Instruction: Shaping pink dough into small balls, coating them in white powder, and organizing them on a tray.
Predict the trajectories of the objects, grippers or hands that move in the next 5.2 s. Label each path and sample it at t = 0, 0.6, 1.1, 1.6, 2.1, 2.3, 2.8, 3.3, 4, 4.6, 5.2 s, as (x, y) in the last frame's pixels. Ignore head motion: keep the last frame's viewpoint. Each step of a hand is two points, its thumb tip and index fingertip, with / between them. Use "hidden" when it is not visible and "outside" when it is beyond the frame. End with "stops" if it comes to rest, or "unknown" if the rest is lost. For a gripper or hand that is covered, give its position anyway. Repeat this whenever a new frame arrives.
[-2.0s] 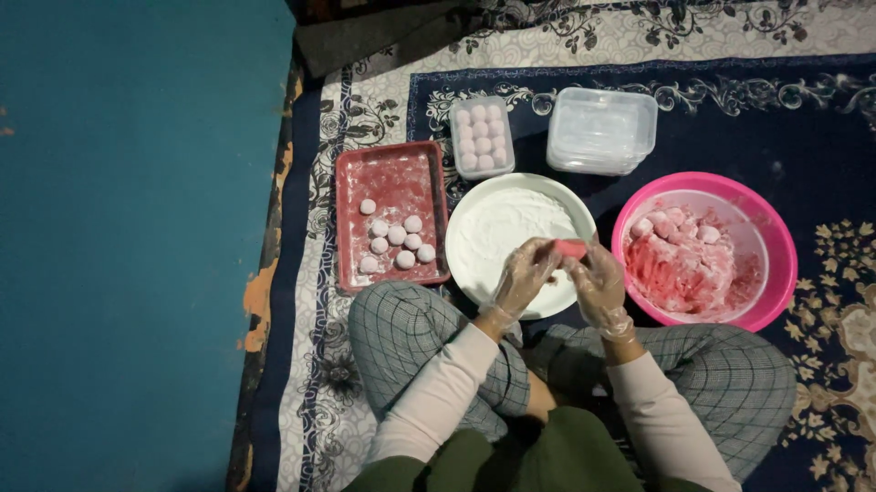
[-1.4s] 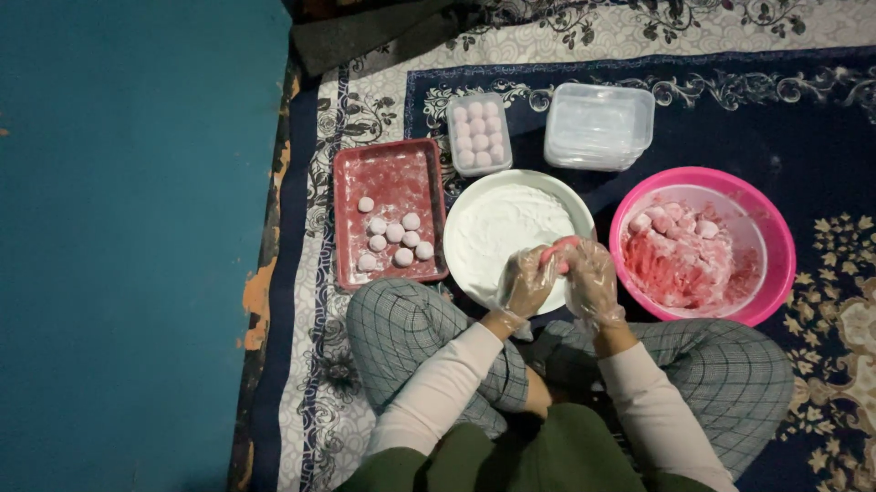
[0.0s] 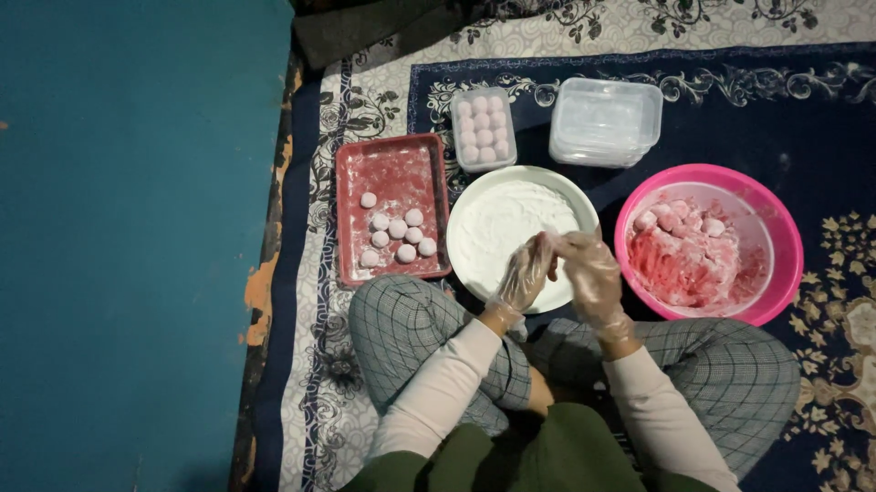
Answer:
piece of pink dough: (553, 254) (558, 247) (571, 255) (589, 261) (580, 249) (567, 246) (556, 237) (567, 241) (562, 245) (567, 249) (584, 254)
left hand: (549, 229)/(557, 254) (562, 245)/(560, 254) (578, 260)/(574, 267) (582, 267)/(572, 282) (569, 248)/(578, 271) (556, 233)/(576, 250) (543, 241)/(558, 230) (578, 248)/(573, 227) (561, 247)/(553, 259) (563, 248)/(554, 266) (573, 261)/(571, 275)
right hand: (561, 259)/(552, 245) (550, 247)/(548, 232) (585, 239)/(579, 251) (597, 231)/(595, 238) (585, 232)/(598, 219) (566, 243)/(572, 232) (585, 244)/(594, 220) (566, 243)/(567, 227) (571, 243)/(564, 241) (571, 239)/(567, 253) (595, 232)/(593, 244)

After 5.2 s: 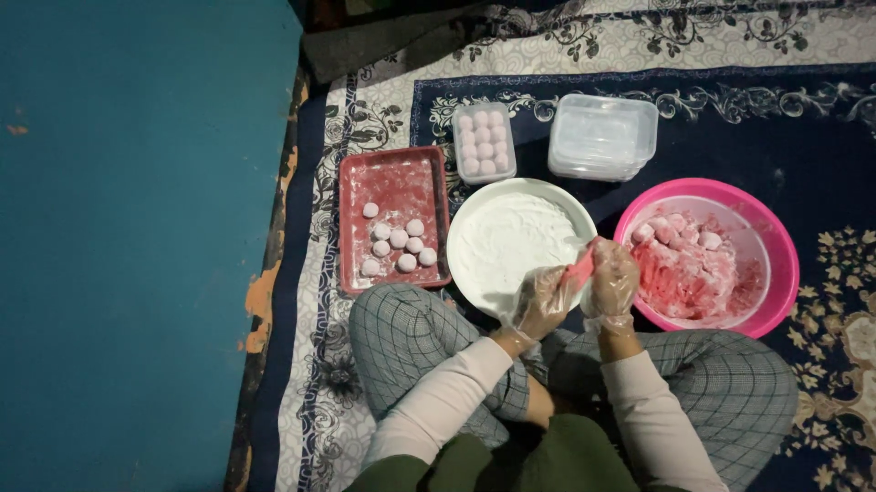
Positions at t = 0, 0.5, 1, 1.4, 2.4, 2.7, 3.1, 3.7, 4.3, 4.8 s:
piece of pink dough: (580, 268) (566, 252) (564, 252) (570, 252) (565, 257) (559, 249) (571, 254) (565, 262) (574, 271) (584, 268)
left hand: (570, 274)/(567, 288) (553, 259)/(553, 271) (555, 260)/(557, 273) (572, 270)/(564, 265) (563, 254)/(569, 270) (555, 252)/(559, 250) (563, 259)/(563, 244) (565, 260)/(569, 266) (574, 269)/(568, 282) (573, 276)/(568, 288)
right hand: (591, 246)/(589, 258) (633, 239)/(589, 210) (635, 242)/(608, 209) (575, 253)/(573, 252) (561, 268)/(565, 247) (590, 257)/(584, 227) (559, 266)/(579, 236) (554, 273)/(555, 254) (582, 247)/(577, 271) (580, 237)/(585, 234)

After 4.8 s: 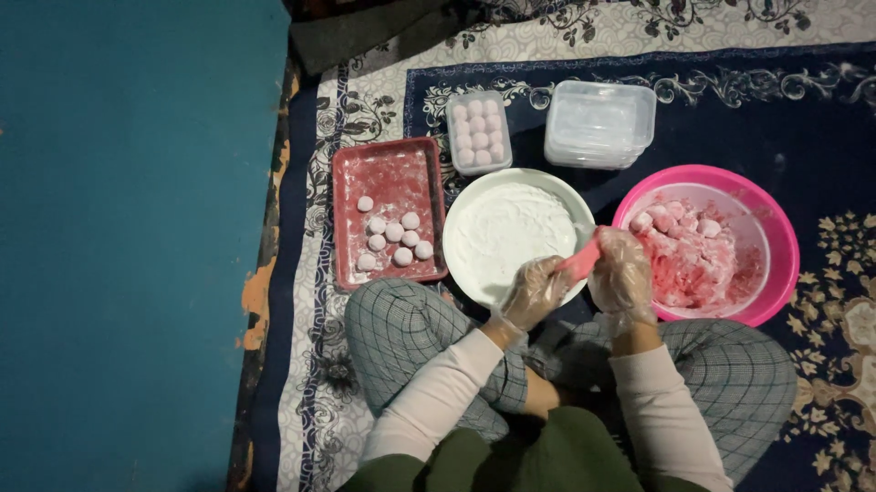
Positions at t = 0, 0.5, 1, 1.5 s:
piece of pink dough: (583, 260) (564, 250) (560, 248) (553, 252)
left hand: (572, 268)/(567, 280) (556, 251)/(560, 267) (561, 252)/(560, 260) (555, 256)/(557, 261)
right hand: (579, 228)/(583, 225) (563, 256)/(567, 235) (584, 239)/(577, 230) (564, 253)/(555, 266)

